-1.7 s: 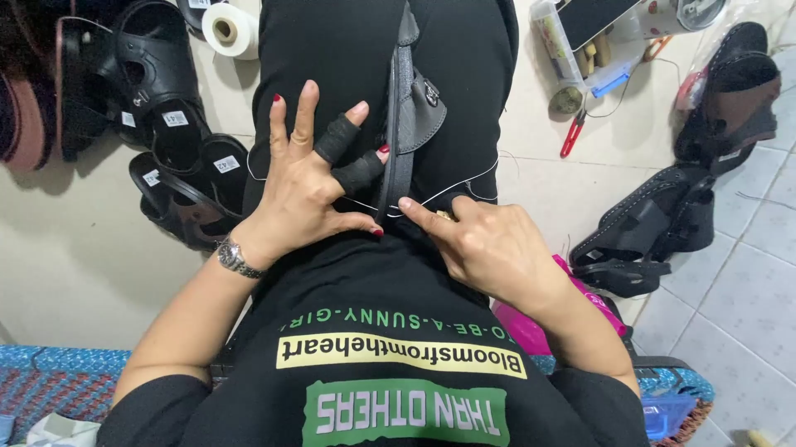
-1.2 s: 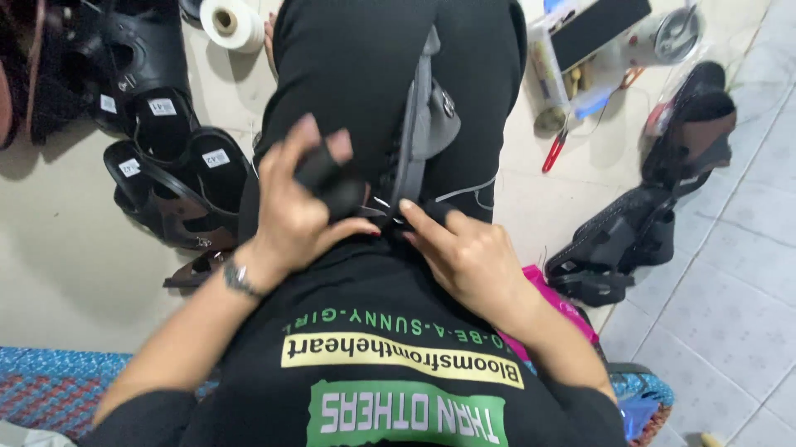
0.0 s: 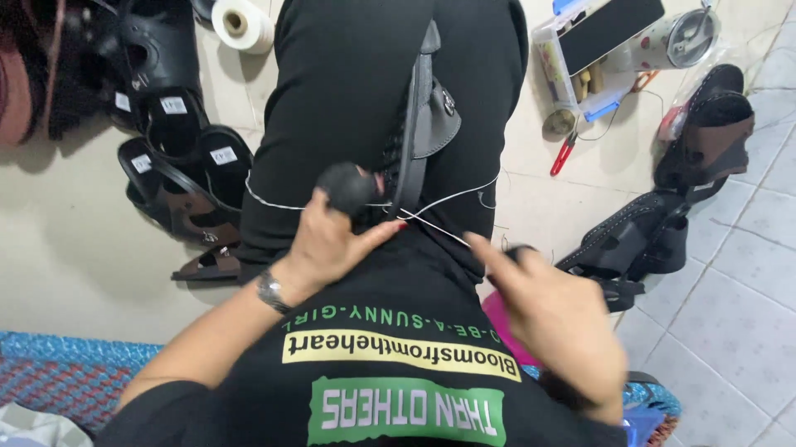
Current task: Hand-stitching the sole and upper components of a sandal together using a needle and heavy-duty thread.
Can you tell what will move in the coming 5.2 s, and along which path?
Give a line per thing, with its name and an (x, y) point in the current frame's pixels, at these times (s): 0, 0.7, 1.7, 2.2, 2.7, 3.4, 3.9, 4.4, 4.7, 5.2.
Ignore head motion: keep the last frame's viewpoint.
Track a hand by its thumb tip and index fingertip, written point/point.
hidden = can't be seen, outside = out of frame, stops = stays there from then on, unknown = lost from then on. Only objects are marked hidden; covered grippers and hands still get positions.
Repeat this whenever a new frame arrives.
black sandal with metal buckle: (425, 120) (443, 133) (444, 133) (444, 133) (436, 128) (433, 131) (436, 127) (428, 127) (424, 123) (429, 138)
wooden-handled stitching awl: hidden (458, 238) (492, 223) (478, 224) (464, 225) (452, 226) (431, 220) (454, 239) (471, 252) (497, 248)
white stitching thread: (410, 215) (428, 230) (415, 231) (415, 217) (433, 209) (433, 209) (403, 220) (401, 217) (404, 226) (416, 228)
left hand: (396, 224)/(372, 181) (415, 249)/(406, 198) (379, 232)/(339, 231) (186, 167)/(157, 177) (380, 235)/(402, 150) (399, 235)/(411, 154) (359, 256)/(376, 242) (402, 235)/(374, 213) (404, 237)/(365, 226) (408, 244)/(370, 226)
right hand: (508, 295)/(476, 234) (468, 251)/(453, 230) (480, 217)/(470, 223) (543, 216)/(541, 182) (453, 237)/(429, 207) (455, 243)/(426, 207) (432, 236)/(430, 216) (467, 263)/(428, 224) (428, 263)/(432, 255) (477, 253)/(469, 237)

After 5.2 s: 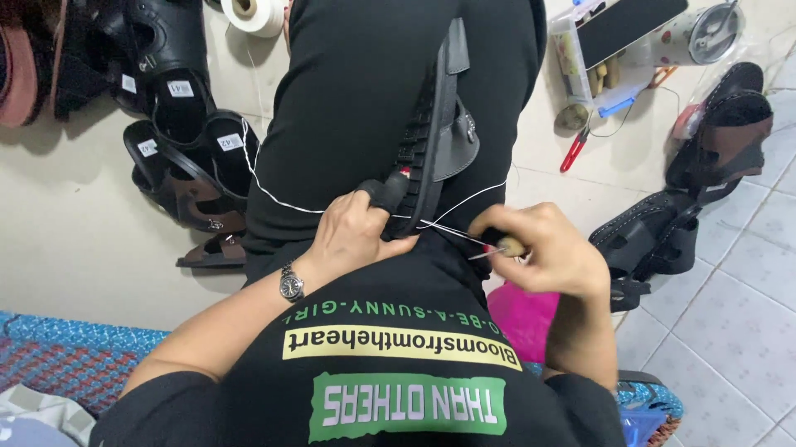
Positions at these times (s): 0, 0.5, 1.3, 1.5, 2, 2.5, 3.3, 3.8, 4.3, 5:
black sandal with metal buckle: (442, 130) (435, 120) (435, 120) (435, 120) (431, 125) (443, 133) (446, 127) (445, 122) (453, 127) (469, 128)
wooden-handled stitching awl: (507, 247) (509, 226) (511, 196) (546, 198) (473, 219) hidden hidden (483, 238) (486, 238) (490, 237)
white stitching thread: (425, 223) (417, 208) (432, 212) (427, 211) (454, 201) (454, 201) (409, 212) (420, 209) (442, 215) (437, 213)
left hand: (415, 239)/(378, 219) (247, 154)/(235, 140) (368, 248)/(322, 259) (294, 237)/(259, 255) (394, 234)/(416, 140) (410, 234)/(428, 143) (411, 235)/(386, 204) (415, 229)/(400, 169) (413, 233)/(405, 178) (389, 239)/(361, 237)
right hand: (486, 252)/(479, 235) (641, 207)/(649, 200) (470, 186)/(472, 193) (507, 194)/(517, 180) (463, 233)/(438, 198) (445, 230)/(427, 203) (470, 254)/(441, 217) (447, 255)/(450, 239) (476, 226)/(461, 209) (460, 236)/(458, 219)

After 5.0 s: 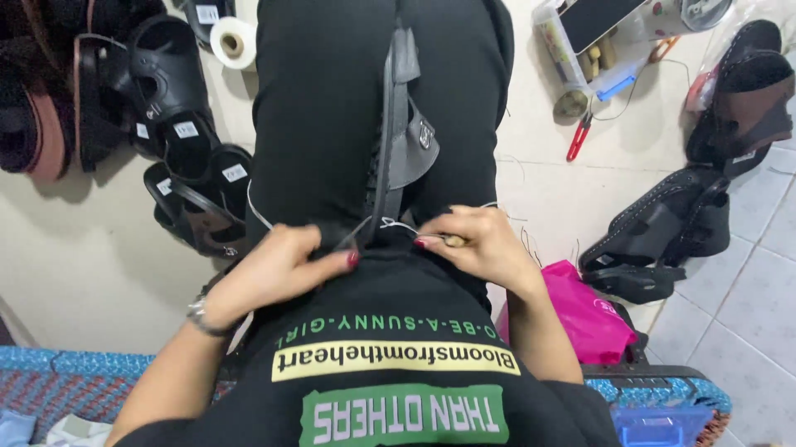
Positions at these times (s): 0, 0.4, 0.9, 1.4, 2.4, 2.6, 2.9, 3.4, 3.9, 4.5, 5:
wooden-handled stitching awl: (453, 240) (456, 196) (444, 216) (430, 217) hidden hidden hidden (454, 234) (446, 234) (437, 235) (453, 213)
white stitching thread: (388, 223) (388, 222) (382, 216) (382, 216) (361, 215) (350, 210) (371, 217) (387, 222) (382, 218) stops
left hand: (351, 255)/(326, 257) (344, 275)/(305, 286) (352, 248)/(345, 140) (381, 244)/(383, 151) (360, 235)/(355, 212) (340, 216)/(342, 202) (378, 241)/(354, 214) (394, 245)/(358, 228) (349, 234)/(336, 191) (348, 264)/(326, 255) (310, 255)/(287, 275)
right hand: (423, 242)/(418, 225) (433, 190)/(438, 189) (442, 232)/(414, 200) (430, 234)/(399, 201) (401, 221)/(387, 207) (400, 224)/(385, 207) (438, 251)/(404, 212) (407, 255)/(411, 245) (418, 223)/(412, 211) (413, 228)/(414, 218) (427, 221)/(427, 208)

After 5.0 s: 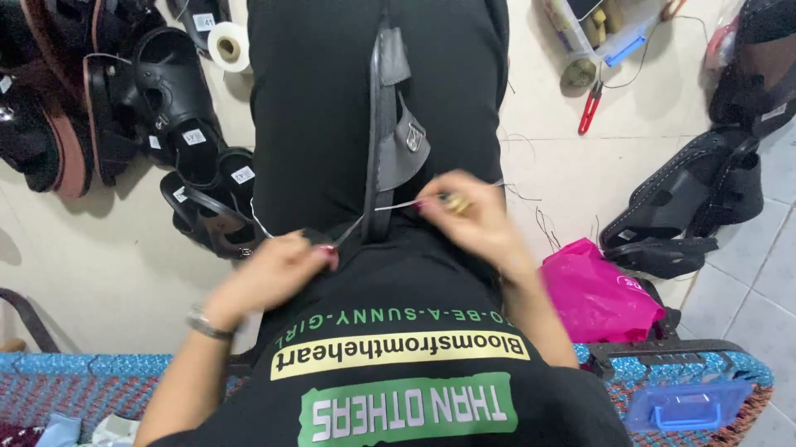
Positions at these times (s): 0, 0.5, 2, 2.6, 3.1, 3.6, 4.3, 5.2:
black sandal with metal buckle: (392, 130) (401, 122) (389, 128) (389, 128) (389, 128) (389, 137) (390, 111) (390, 111)
wooden-handled stitching awl: (455, 202) (446, 204) (400, 197) (394, 198) (462, 240) (487, 224) (518, 205) (453, 186)
white stitching thread: (379, 209) (386, 205) (360, 206) (347, 195) (370, 212) (390, 213) (387, 197) (386, 181)
left hand: (312, 250)/(291, 271) (372, 236)/(372, 139) (339, 237)/(351, 225) (349, 206)/(345, 189) (353, 247)/(323, 180) (385, 247)/(357, 176) (289, 202)/(280, 171) (303, 241)/(280, 254)
right hand: (429, 212)/(428, 199) (438, 221)/(404, 192) (412, 214)/(404, 197) (397, 204)/(381, 192) (435, 258)/(425, 205) (444, 245)/(442, 238) (521, 190)/(518, 160) (431, 186)/(433, 183)

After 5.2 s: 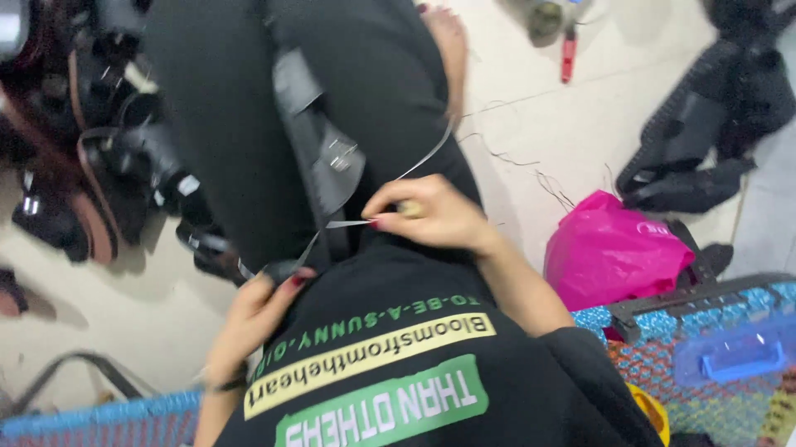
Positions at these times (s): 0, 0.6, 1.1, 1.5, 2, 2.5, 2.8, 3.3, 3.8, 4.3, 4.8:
black sandal with metal buckle: (318, 151) (318, 151) (304, 154) (317, 149) (317, 149) (317, 149) (317, 149) (317, 149) (317, 149) (317, 149) (340, 135)
wooden-handled stitching awl: (408, 209) (534, 70) stops
red thread snips: (568, 56) (562, 81) (558, 97) (528, 116) (391, 216) (392, 220) (367, 236) (356, 235) (388, 204) (416, 176) (411, 178)
white stitching thread: (333, 225) (352, 210) (352, 210) (392, 232) (329, 228) (325, 233) (315, 231) (315, 230) (206, 265) (294, 251) (258, 270)
left hand: (289, 286)/(271, 304) (323, 263)/(277, 208) (334, 254)/(298, 222) (381, 246)/(359, 241) (403, 289)/(381, 299) (417, 314)/(389, 304) (438, 330)/(406, 313) (437, 326)/(408, 310) (342, 252)/(306, 252) (310, 263)/(321, 262) (356, 243)/(333, 235)
right hand: (388, 212)/(390, 209) (538, 77)/(540, 74) (544, 112)/(557, 109) (526, 128)/(517, 96) (396, 213)/(379, 183) (388, 225)/(373, 200) (360, 229)/(345, 216) (350, 228)/(337, 218) (359, 213)/(358, 188) (405, 189)/(405, 167) (400, 192)/(401, 168)

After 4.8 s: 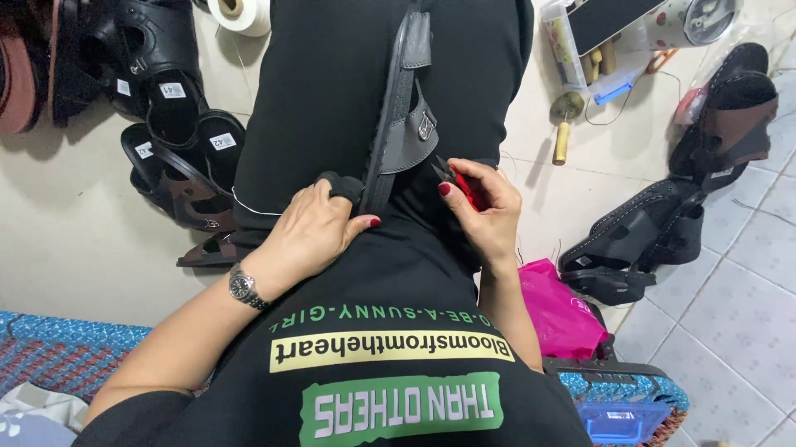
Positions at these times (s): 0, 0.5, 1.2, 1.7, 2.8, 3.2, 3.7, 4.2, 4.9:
black sandal with metal buckle: (403, 114) (412, 136) (412, 136) (412, 136) (412, 136) (412, 136) (412, 136) (412, 136) (403, 101)
red thread snips: (458, 181) (412, 196) (420, 201) (425, 204) (445, 202) hidden hidden hidden (385, 179)
white stitching thread: (259, 211) (346, 185) (295, 212) (282, 213) (278, 211) (288, 218) (290, 217) (171, 126) (268, 134)
left hand: (373, 222)/(345, 206) (329, 208)/(329, 193) (338, 243)/(342, 237) (326, 243)/(333, 239) (320, 242)/(328, 238) (333, 255)/(340, 253) (337, 254)/(346, 253) (203, 162)/(205, 159) (282, 182)/(284, 172)
right hand: (442, 190)/(453, 169) (411, 206)/(411, 179) (436, 201)/(433, 202) (441, 215)/(447, 202) (440, 216)/(443, 197) (432, 209)/(432, 207) (433, 220)/(433, 216) (430, 213)/(440, 203) (381, 186)/(412, 147)

